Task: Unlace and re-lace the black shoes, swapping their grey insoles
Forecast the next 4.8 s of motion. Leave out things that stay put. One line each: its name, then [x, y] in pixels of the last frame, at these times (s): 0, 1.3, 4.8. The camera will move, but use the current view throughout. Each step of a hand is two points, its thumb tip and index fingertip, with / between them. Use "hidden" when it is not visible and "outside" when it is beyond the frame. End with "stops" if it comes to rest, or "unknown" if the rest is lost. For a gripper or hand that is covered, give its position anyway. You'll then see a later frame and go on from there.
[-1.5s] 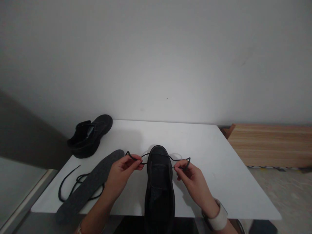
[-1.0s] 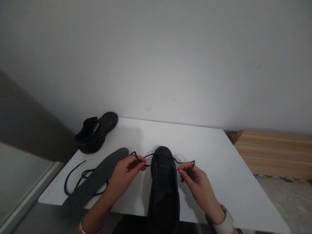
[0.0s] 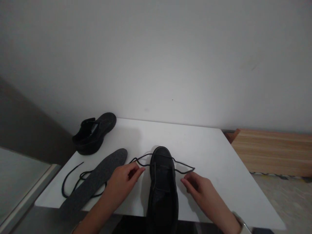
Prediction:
black shoe: [162, 188] [167, 205] [163, 192]
black shoelace: [162, 156] [175, 162] [162, 188]
left hand: [146, 169]/[141, 178] [169, 167]/[173, 172] [56, 164]/[71, 178]
right hand: [180, 177]/[183, 184] [173, 171]/[174, 172] unknown

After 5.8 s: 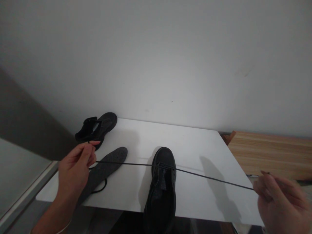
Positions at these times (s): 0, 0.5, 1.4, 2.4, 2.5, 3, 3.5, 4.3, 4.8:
black shoe: [161, 188] [161, 188] [161, 188] [164, 189] [164, 189] [167, 189] [167, 187] [166, 189] [163, 185]
black shoelace: [164, 167] [164, 168] [164, 167] [166, 169] [167, 169] [168, 168] [169, 163] [174, 164] [169, 167]
left hand: [95, 144]/[98, 143] [148, 166]/[149, 168] [152, 167]/[153, 169] [158, 182]/[164, 167] [157, 181]/[165, 171] [160, 176]/[164, 175] [156, 167]/[163, 168] [161, 156]/[165, 157] [142, 154]/[140, 153]
right hand: [261, 176]/[269, 177] [186, 175]/[183, 175] [178, 175]/[175, 176] [174, 188]/[173, 172] [177, 188]/[172, 171] [179, 180]/[170, 173] [177, 171]/[170, 169] [189, 161]/[186, 161] [252, 161]/[252, 161]

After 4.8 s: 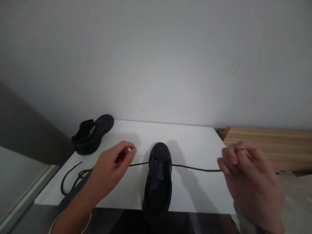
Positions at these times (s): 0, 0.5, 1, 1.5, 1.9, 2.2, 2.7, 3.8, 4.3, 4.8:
black shoelace: [161, 162] [160, 161] [159, 160] [158, 161] [155, 162] [155, 162] [156, 162] [163, 179] [157, 163] [156, 163]
left hand: [136, 152]/[135, 152] [151, 170]/[150, 179] [160, 183]/[156, 196] [156, 189]/[152, 202] [152, 187]/[151, 197] [148, 185]/[148, 195] [149, 190]/[145, 205] [153, 186]/[160, 196] [117, 150]/[117, 141] [122, 154]/[123, 153]
right hand: [235, 151]/[236, 152] [170, 175]/[172, 188] [166, 190]/[167, 205] [168, 197]/[171, 214] [173, 184]/[172, 202] [171, 190]/[167, 202] [172, 194]/[168, 212] [170, 169]/[165, 174] [204, 150]/[195, 147] [187, 160]/[182, 166]

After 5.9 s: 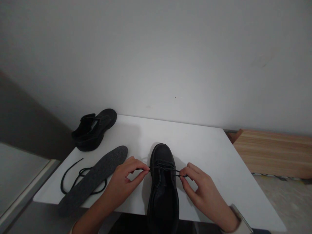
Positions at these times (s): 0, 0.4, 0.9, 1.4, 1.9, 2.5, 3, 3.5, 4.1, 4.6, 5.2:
black shoe: [163, 187] [163, 187] [163, 187] [164, 187] [166, 192] [165, 194] stops
black shoelace: [163, 168] [164, 168] [165, 168] [166, 169] [166, 167] [168, 174] [166, 170] [166, 171] [165, 173] [166, 186] [165, 179]
left hand: [147, 170]/[150, 172] [147, 172]/[151, 174] [151, 171]/[156, 174] [161, 185]/[164, 175] [157, 176]/[162, 177] [148, 161]/[148, 166] [160, 181]/[158, 192] [167, 197]/[162, 209] [162, 193]/[161, 203] outside [146, 179]/[156, 178]
right hand: [183, 176]/[180, 181] [182, 177]/[178, 181] [179, 177]/[174, 174] [173, 184]/[167, 174] [172, 177]/[165, 178] [210, 166]/[206, 167] [180, 183]/[179, 194] [178, 200]/[185, 212] [180, 191]/[183, 202] [178, 218]/[178, 232] [197, 181]/[191, 184]

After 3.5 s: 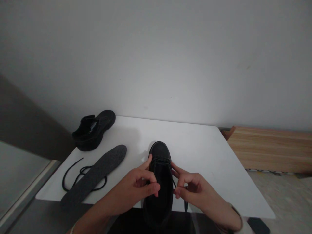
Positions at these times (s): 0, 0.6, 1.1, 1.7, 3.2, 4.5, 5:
black shoelace: [162, 164] [161, 166] [162, 176] [160, 169] [161, 166] [162, 166] [162, 169]
left hand: [162, 186]/[158, 198] [158, 183]/[157, 193] [169, 217]/[166, 229] [143, 170]/[152, 168] [150, 172]/[154, 173] [150, 166]/[154, 170] [160, 197]/[156, 158]
right hand: [172, 188]/[179, 199] [174, 181]/[177, 191] [172, 201]/[171, 213] [189, 170]/[184, 174] [174, 177]/[168, 172] [188, 170]/[184, 172] [169, 191]/[171, 167]

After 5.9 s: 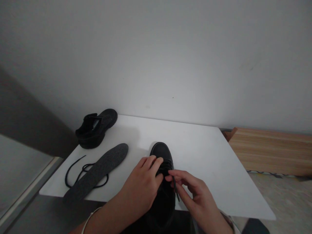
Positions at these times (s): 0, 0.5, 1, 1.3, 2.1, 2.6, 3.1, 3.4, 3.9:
black shoelace: [167, 170] [164, 168] [163, 168] [162, 168] [164, 168] [164, 175] [168, 178] [168, 175] [167, 179]
left hand: [157, 183]/[161, 178] [153, 180]/[161, 181] [154, 179]/[160, 181] [163, 177]/[168, 182] [168, 186]/[173, 184] [156, 181]/[159, 184] [167, 178]/[165, 180] [168, 184]/[174, 191] [162, 187]/[166, 188]
right hand: [176, 183]/[168, 175] [185, 173]/[179, 172] [187, 175]/[183, 180] [177, 182]/[170, 185] [170, 176]/[163, 170] [177, 178]/[172, 178] [177, 185]/[176, 187] [172, 187]/[168, 188] [172, 192]/[170, 195]

